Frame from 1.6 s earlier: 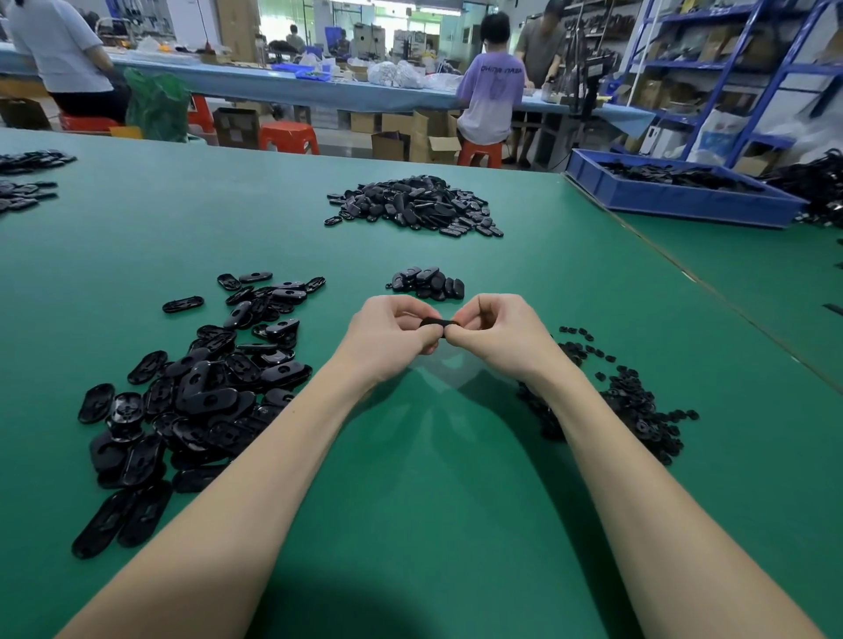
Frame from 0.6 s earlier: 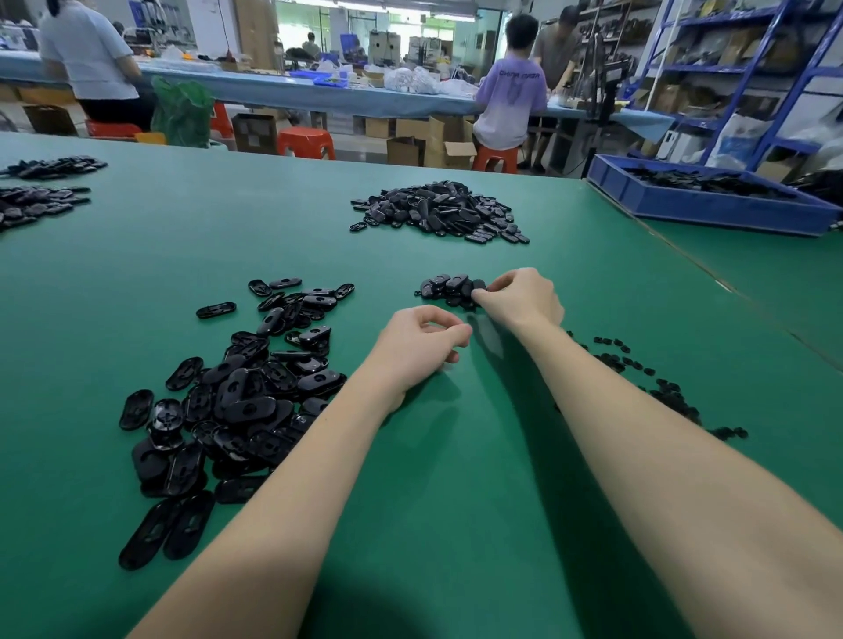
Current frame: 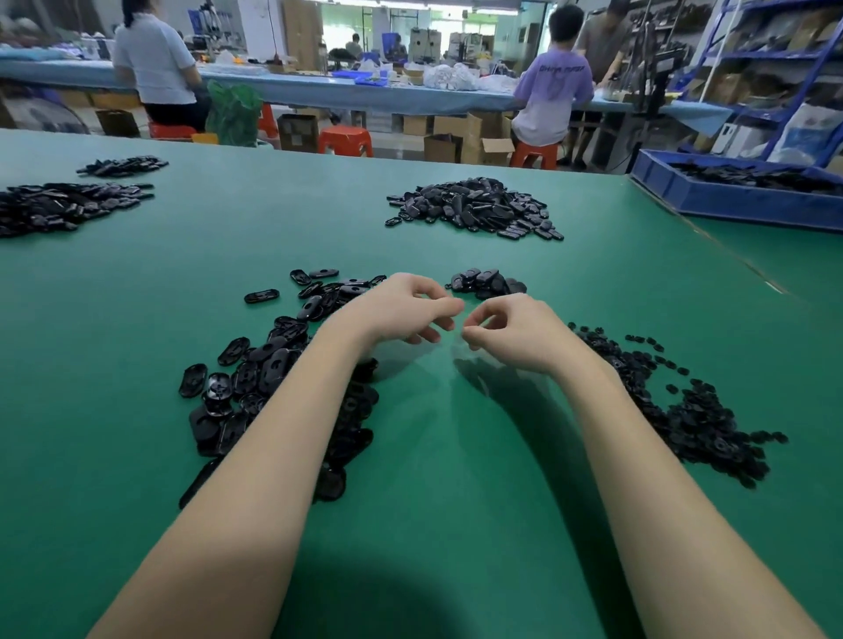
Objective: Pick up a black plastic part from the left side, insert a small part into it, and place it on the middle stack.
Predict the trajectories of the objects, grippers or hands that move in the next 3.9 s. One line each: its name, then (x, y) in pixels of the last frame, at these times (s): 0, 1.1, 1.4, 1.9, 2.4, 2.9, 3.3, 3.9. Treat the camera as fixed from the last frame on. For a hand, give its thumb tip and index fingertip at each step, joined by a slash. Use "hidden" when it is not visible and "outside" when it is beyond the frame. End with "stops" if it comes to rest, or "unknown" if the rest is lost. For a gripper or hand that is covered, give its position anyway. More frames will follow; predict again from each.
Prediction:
black oval plastic part: hidden (361, 335) (445, 310) (509, 332) (504, 331) (499, 327) (514, 322) (512, 319)
small black plastic insert: hidden hidden hidden hidden hidden (572, 355) (534, 324) (520, 321)
left hand: (461, 301)/(456, 313) (381, 333)/(383, 329) (452, 295)/(455, 290) (485, 334)/(503, 319) (488, 332)/(496, 320) (489, 339)/(491, 320) (497, 337)/(497, 315) (502, 335)/(505, 312)
right hand: (464, 330)/(463, 336) (437, 359)/(436, 362) (469, 349)/(470, 353) (584, 345)/(571, 346) (577, 370)/(574, 360) (582, 353)/(577, 354) (537, 327)/(537, 324) (525, 327)/(527, 323)

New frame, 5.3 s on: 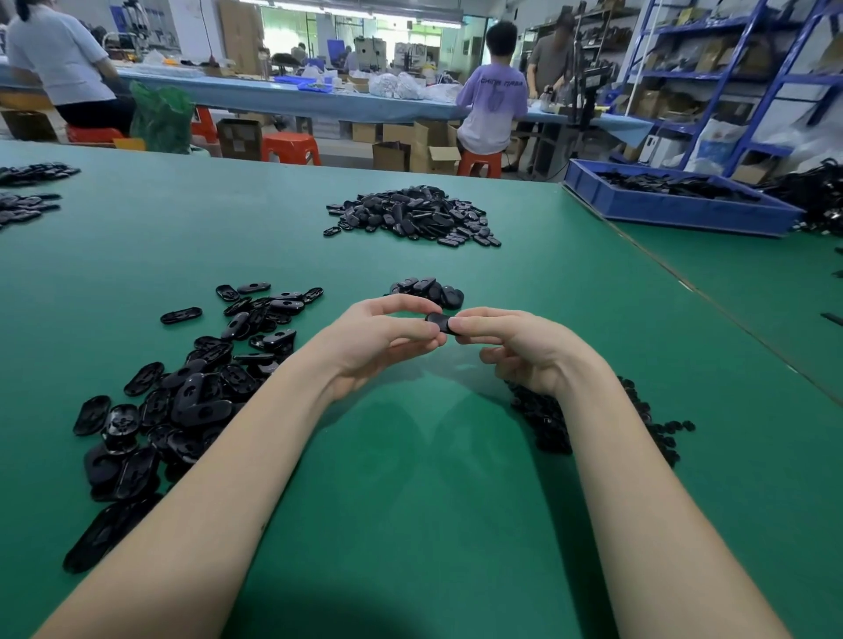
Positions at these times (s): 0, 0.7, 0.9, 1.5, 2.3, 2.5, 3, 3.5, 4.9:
black oval plastic part: (441, 323) (440, 330) (439, 330) (436, 330) (439, 288) stops
black oval plastic part: (294, 375) (294, 375) (294, 375) (294, 375) (294, 375) (294, 375) (294, 375) (294, 375) (428, 335)
left hand: (435, 332)/(439, 313) (433, 339)/(432, 326) (432, 340)/(430, 327) (436, 338)/(433, 330) (445, 293)/(434, 282) (444, 288)/(432, 278) (447, 302)/(436, 292) (383, 286)/(379, 295) (404, 346)/(416, 324)
right hand: (446, 326)/(448, 328) (441, 334)/(445, 329) (440, 333)/(448, 332) (442, 334)/(456, 334) (471, 296)/(465, 311) (471, 296)/(464, 314) (458, 308)/(453, 320) (397, 361)/(400, 366) (437, 331)/(435, 331)

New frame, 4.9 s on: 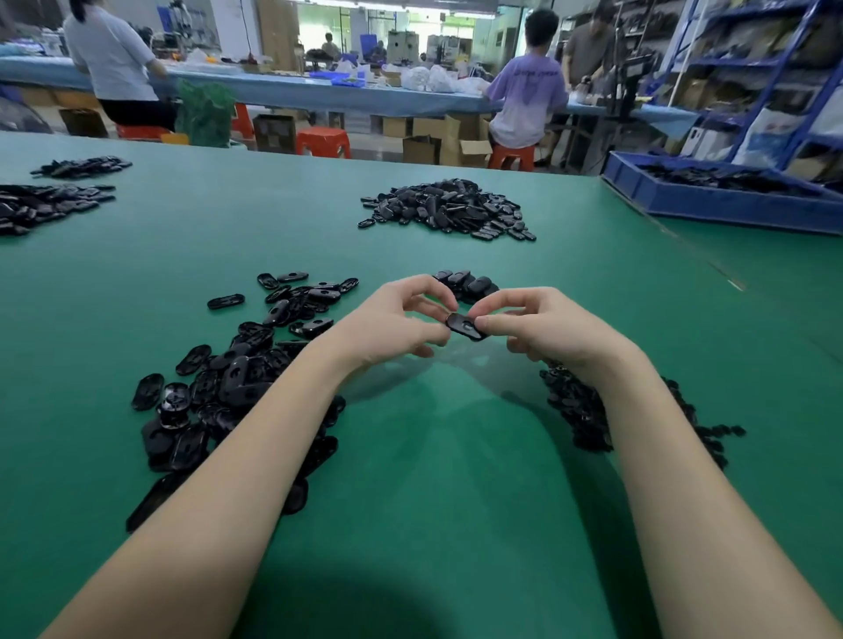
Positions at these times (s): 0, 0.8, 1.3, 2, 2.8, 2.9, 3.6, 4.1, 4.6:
small black plastic insert: hidden hidden (512, 349) (473, 340) (470, 340) (470, 340) (475, 333) stops
left hand: (440, 337)/(453, 315) (470, 347)/(469, 333) (463, 348)/(459, 331) (460, 353)/(457, 335) (465, 352)/(463, 334) (465, 350)/(463, 333) (472, 344)/(462, 317) (464, 336)/(466, 329) (463, 338)/(464, 331)
right hand: (474, 323)/(472, 323) (542, 369)/(553, 354) (516, 344)/(513, 352) (480, 343)/(482, 340) (473, 345)/(478, 337) (474, 343)/(479, 332) (475, 337)/(482, 328) (471, 337)/(479, 326) (475, 337)/(479, 334)

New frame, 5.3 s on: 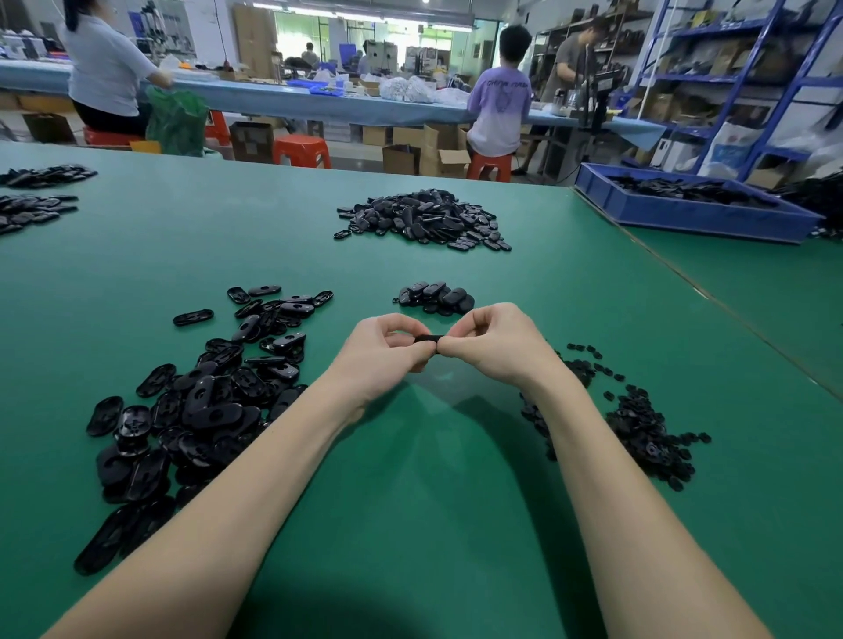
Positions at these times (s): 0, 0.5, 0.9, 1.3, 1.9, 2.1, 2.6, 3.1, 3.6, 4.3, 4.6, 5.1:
black oval plastic part: (429, 340) (430, 342) (424, 273) (429, 285) (422, 289) (422, 289) (422, 289) (422, 289) hidden hidden hidden hidden
black oval plastic part: (285, 344) (285, 344) (285, 344) (285, 344) (285, 344) (285, 344) (297, 347) (310, 351) (387, 315) (455, 349) (456, 357) (456, 356)
left hand: (433, 345)/(427, 337) (430, 356)/(423, 340) (429, 272)/(418, 269) (437, 276)/(423, 273) (414, 336)/(417, 337) (393, 332)/(391, 337) (290, 326)/(307, 311) (310, 353)/(312, 331) (391, 329)/(389, 299) (450, 344)/(451, 338) (451, 354)/(452, 343) (450, 364)/(450, 344)
right hand: (436, 343)/(451, 347) (447, 323)/(453, 335) (448, 330)/(449, 347) (451, 332)/(449, 347) (420, 361)/(425, 365) (406, 370)/(414, 373) (381, 377)/(389, 383) (383, 377)/(389, 382) (411, 321)/(408, 320) (456, 334)/(454, 332) (524, 349)/(519, 352) (523, 389)/(511, 375)

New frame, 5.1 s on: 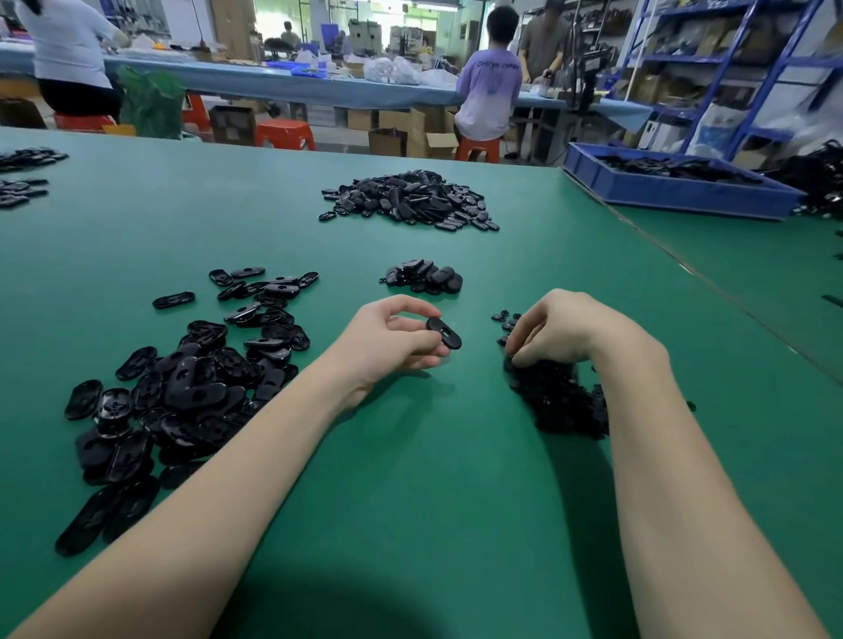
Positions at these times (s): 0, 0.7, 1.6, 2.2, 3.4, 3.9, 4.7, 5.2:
black oval plastic part: (444, 333) (442, 330) (444, 320) (434, 317) (430, 318) (395, 275) (388, 276) (388, 276)
small black plastic insert: (508, 360) (483, 323) (448, 321) (439, 318) hidden hidden hidden hidden
left hand: (438, 340)/(437, 321) (438, 342)/(434, 321) (445, 332)/(440, 309) (434, 331)/(428, 313) (419, 329)/(422, 319) (398, 272)/(385, 274) (273, 290)/(279, 276) (275, 293)/(285, 281)
right hand: (512, 364)/(499, 350) (487, 327)/(489, 327) (447, 322)/(455, 320) (442, 324)/(452, 323) (449, 306)/(453, 308) (434, 323)/(435, 327) (377, 349)/(377, 353) (371, 356)/(373, 361)

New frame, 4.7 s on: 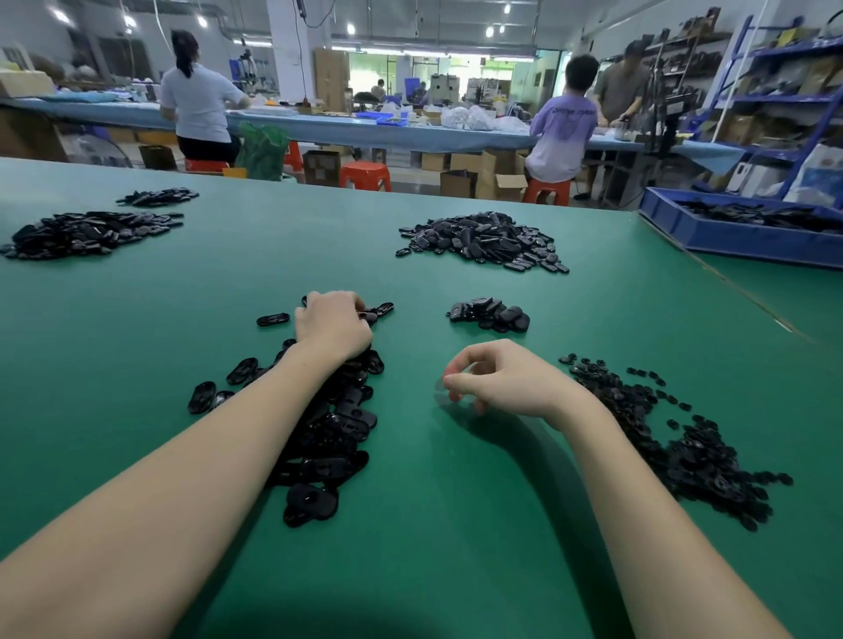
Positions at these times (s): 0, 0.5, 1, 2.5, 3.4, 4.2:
small black plastic insert: hidden hidden hidden (563, 365) (513, 348) (508, 355)
left hand: (356, 317)/(362, 304) (357, 319)/(366, 310) (376, 308)/(373, 310) (501, 356)/(505, 347) stops
right hand: (447, 380)/(447, 384) (441, 385)/(442, 391) (441, 385)/(442, 391) (573, 357)/(565, 356) (514, 344)/(520, 339) (507, 350)/(516, 346)

